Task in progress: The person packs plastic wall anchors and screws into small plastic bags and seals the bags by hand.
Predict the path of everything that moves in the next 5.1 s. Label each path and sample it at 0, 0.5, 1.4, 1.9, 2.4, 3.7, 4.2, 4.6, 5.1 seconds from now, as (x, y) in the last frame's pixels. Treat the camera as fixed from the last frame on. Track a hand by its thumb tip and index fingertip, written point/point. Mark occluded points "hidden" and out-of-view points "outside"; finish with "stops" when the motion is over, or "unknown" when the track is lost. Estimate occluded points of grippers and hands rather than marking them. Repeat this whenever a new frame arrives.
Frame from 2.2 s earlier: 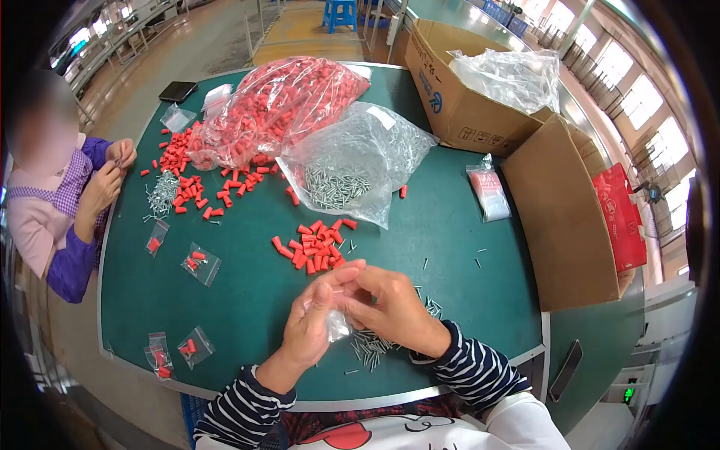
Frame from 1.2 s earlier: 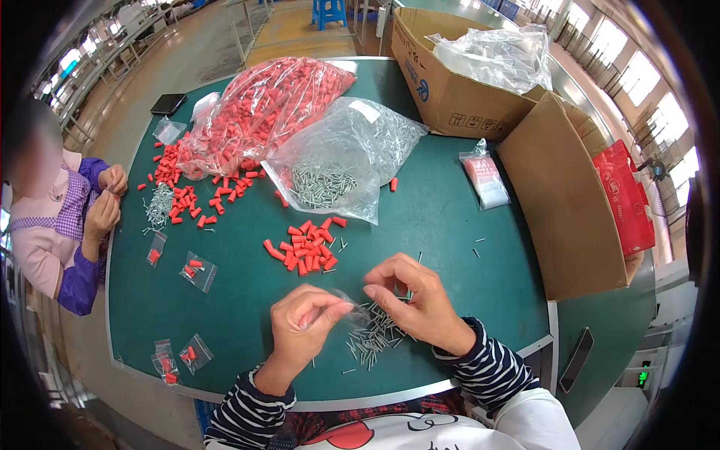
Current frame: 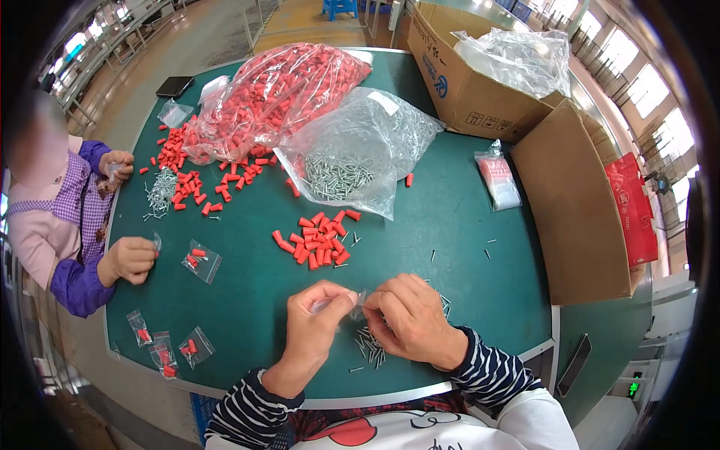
small clear zip bag: (358, 304) (368, 304) (347, 307) (339, 289) (341, 291) (343, 298) (341, 296) (339, 307) (344, 293)
few red wall anchors: hidden hidden hidden hidden hidden (338, 235) (337, 290) (331, 313) (343, 302)
left hand: (351, 297)/(352, 300) (355, 295)/(353, 299) (365, 325)/(358, 280) (343, 308)/(336, 260) (344, 303)/(338, 267) (350, 315)/(347, 275) (351, 311)/(342, 268) (354, 316)/(349, 275) (348, 309)/(343, 269)
right hand: (373, 312)/(373, 305) (387, 312)/(387, 303) (387, 317)/(373, 307) (390, 307)/(384, 299) (382, 305)/(381, 294) (354, 234)/(345, 222) (358, 293)/(349, 280) (360, 310)/(330, 291) (353, 307)/(352, 292)

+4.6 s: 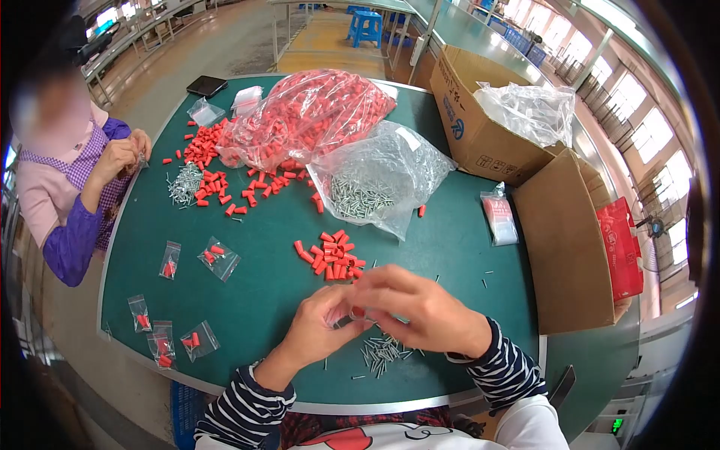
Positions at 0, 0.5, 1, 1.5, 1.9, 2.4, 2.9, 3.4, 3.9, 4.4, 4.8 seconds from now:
small clear zip bag: (351, 316) (358, 303) (366, 303) (369, 303) (367, 312) (245, 353) stops
small clear zip bag: hidden hidden hidden hidden hidden hidden (357, 311) (372, 321) (370, 316) (363, 308) (363, 309)
stack of empty zip bags: (335, 317) (332, 312) (331, 309) (324, 311) (329, 310) (341, 320) (345, 318) (329, 316) (337, 325) (320, 311) (331, 321)
few red wall anchors: (359, 312) (362, 308) (375, 309) (372, 305) (368, 317) (245, 348) stops
left hand: (365, 325)/(365, 287) (362, 316)/(363, 280) (355, 306)/(357, 279) (356, 307)/(354, 301) (353, 299)/(356, 291) (328, 279)/(362, 276) (334, 280)/(360, 274) (361, 308)/(361, 300) (365, 319)/(360, 313) (352, 305)/(353, 302) (354, 308)/(354, 305)
right hand: (378, 315)/(357, 294) (366, 316)/(366, 303) (372, 306)/(375, 297) (378, 301)/(379, 297) (373, 298)/(375, 296) (360, 310)/(363, 298) (364, 300)/(365, 297) (379, 302)/(378, 297) (375, 316)/(377, 312) (375, 318)/(381, 310) (370, 316)/(378, 301)

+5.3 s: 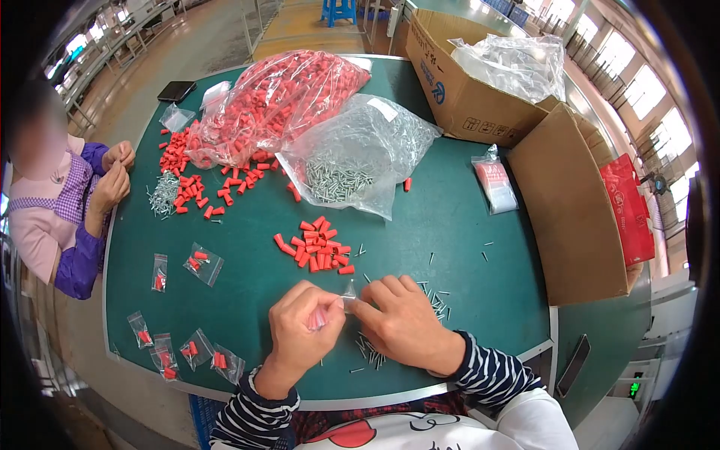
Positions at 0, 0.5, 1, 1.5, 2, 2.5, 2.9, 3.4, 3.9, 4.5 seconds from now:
small clear zip bag: (350, 298) (364, 325) (356, 335) (356, 330) (337, 338) (352, 318) (323, 308) (328, 302) (348, 310) (357, 311)
stack of empty zip bags: (317, 319) (329, 326) (330, 328) (324, 326) (291, 310) (317, 322) (294, 309) (301, 306) (325, 314) (334, 316)
pile of loose silver screws: (372, 348) (372, 348) (372, 348) (372, 348) (372, 348) (372, 348) (372, 348) (430, 305) (398, 308) (392, 314)
left hand: (344, 308)/(339, 296) (367, 355)/(366, 308) (364, 357)/(359, 317) (361, 356)/(357, 316) (330, 322)/(319, 297) (358, 347)/(352, 299) (336, 326)/(326, 289) (343, 319)/(333, 283) (357, 325)/(352, 294) (365, 330)/(359, 300)
right hand: (369, 320)/(352, 305) (380, 337)/(361, 336) (379, 338)/(354, 343) (375, 338)/(358, 340) (366, 331)/(352, 326) (361, 334)/(359, 326) (358, 337)/(347, 316) (377, 340)/(363, 323) (405, 315)/(398, 300) (400, 300)/(393, 284)

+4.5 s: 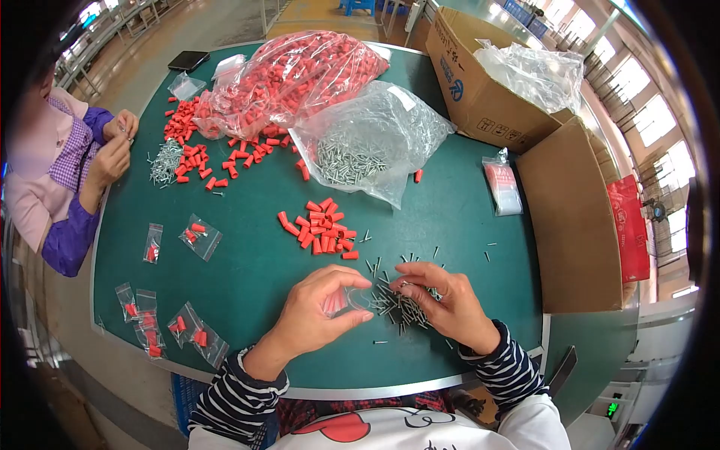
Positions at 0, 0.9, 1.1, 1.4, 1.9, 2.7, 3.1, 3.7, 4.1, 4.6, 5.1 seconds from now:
small clear zip bag: (360, 298) (356, 295) (349, 289) (355, 293) (356, 292) (345, 299) (349, 286) (344, 286) (344, 296) (337, 302) (342, 287)
stack of empty zip bags: (335, 301) (331, 298) (323, 293) (330, 298) (333, 297) (333, 297) (327, 291) (324, 294) (316, 306) (312, 281) (317, 288)
few silver screws: (402, 285) (404, 262) (401, 270) (395, 284) (403, 267) (351, 295) hidden hidden hidden hidden hidden
left hand: (366, 319)/(363, 287) (364, 313)/(361, 281) (357, 305)/(353, 276) (364, 310)/(359, 281) (366, 311)/(360, 280) (369, 309)/(360, 277) (363, 303)/(352, 270) (349, 297)/(339, 267) (356, 310)/(348, 276) (340, 303)/(334, 253) (355, 310)/(350, 262)
right hand: (405, 291)/(398, 274) (400, 269)/(389, 261) (402, 277)/(398, 273) (401, 288)/(396, 278) (411, 251)/(389, 260) (371, 305)/(352, 292) (384, 260)/(374, 246) (376, 274)/(374, 262) (380, 276)/(382, 270) (392, 273)/(388, 263) (375, 277)/(369, 266)

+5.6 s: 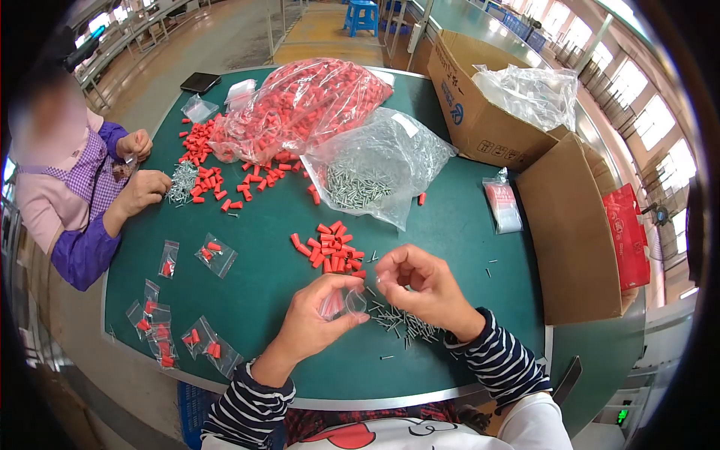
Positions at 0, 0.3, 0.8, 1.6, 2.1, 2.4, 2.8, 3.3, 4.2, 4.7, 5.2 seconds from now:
small clear zip bag: (354, 301) (354, 301) (334, 289) (340, 297) (349, 294) (346, 302) (358, 295) (363, 293) (365, 309) (243, 297) (215, 315)
stack of empty zip bags: (331, 305) (331, 306) (311, 294) (323, 300) (325, 299) (331, 306) (326, 306) (317, 303) (321, 314) (333, 311) (344, 317)
few red wall anchors: hidden hidden (347, 265) (354, 294) (351, 297) (354, 301) (357, 304) (363, 299) (365, 312) (247, 295) (209, 320)
small silver screw: (380, 280) (358, 295) hidden hidden hidden hidden hidden hidden hidden hidden hidden
left hand: (361, 316)/(358, 283) (365, 317)/(358, 285) (343, 304)/(336, 270) (355, 310)/(347, 277) (358, 313)/(350, 278) (361, 313)/(356, 282) (355, 310)/(354, 278) (353, 300)/(350, 292) (358, 309)/(356, 303) (338, 281)/(350, 262) (332, 280)/(361, 268)
right hand: (379, 286)/(376, 270) (362, 302)/(358, 285) (355, 271)/(348, 256) (355, 306)/(346, 291) (371, 290)/(361, 278) (371, 307)/(353, 295) (367, 298)/(360, 277) (378, 291)/(377, 286) (375, 306)/(375, 303) (319, 299)/(307, 285) (349, 304)/(350, 290)

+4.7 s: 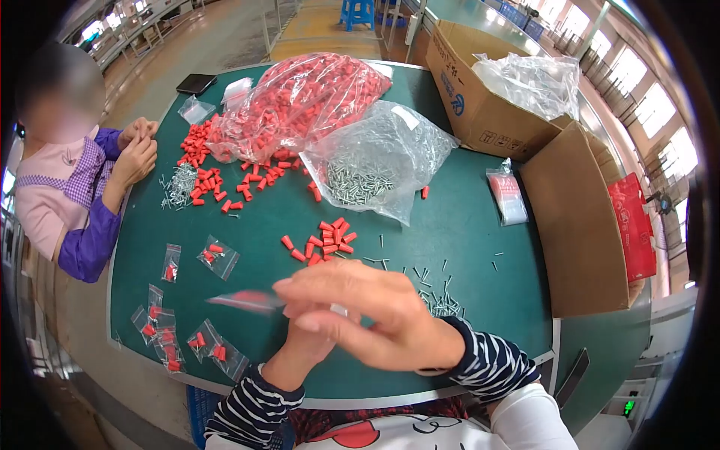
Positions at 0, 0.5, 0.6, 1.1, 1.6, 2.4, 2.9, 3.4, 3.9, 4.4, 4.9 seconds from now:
small clear zip bag: (245, 300) (218, 318) stops
small clear zip bag: hidden hidden (357, 304) (380, 314) (374, 309) (373, 306) (391, 322) (388, 338) (380, 321) (376, 311) (372, 309)
stack of empty zip bags: (338, 310) (349, 317) (347, 321) (333, 309) (336, 320) (335, 312) (354, 327) (361, 340) (352, 325) (349, 317) (349, 312)
few red wall anchors: (250, 298) (212, 324) stops
left hand: (342, 281)/(353, 260) (336, 280)/(365, 266) (335, 277)/(363, 265) (370, 301)/(368, 291) (373, 312)/(363, 307) (360, 303)/(357, 304) (389, 338)/(386, 303) (394, 354)/(398, 318) (388, 341)/(385, 305) (385, 328)/(378, 298) (383, 319)/(372, 292)
right hand: (321, 302)/(308, 288) (354, 303)/(354, 289) (357, 298)/(357, 286) (382, 299)/(380, 297) (388, 311)/(388, 300) (384, 320)/(385, 310) (403, 341)/(390, 325) (409, 354)/(395, 343) (431, 281)/(429, 276) (425, 279)/(423, 272) (386, 311)/(380, 301)

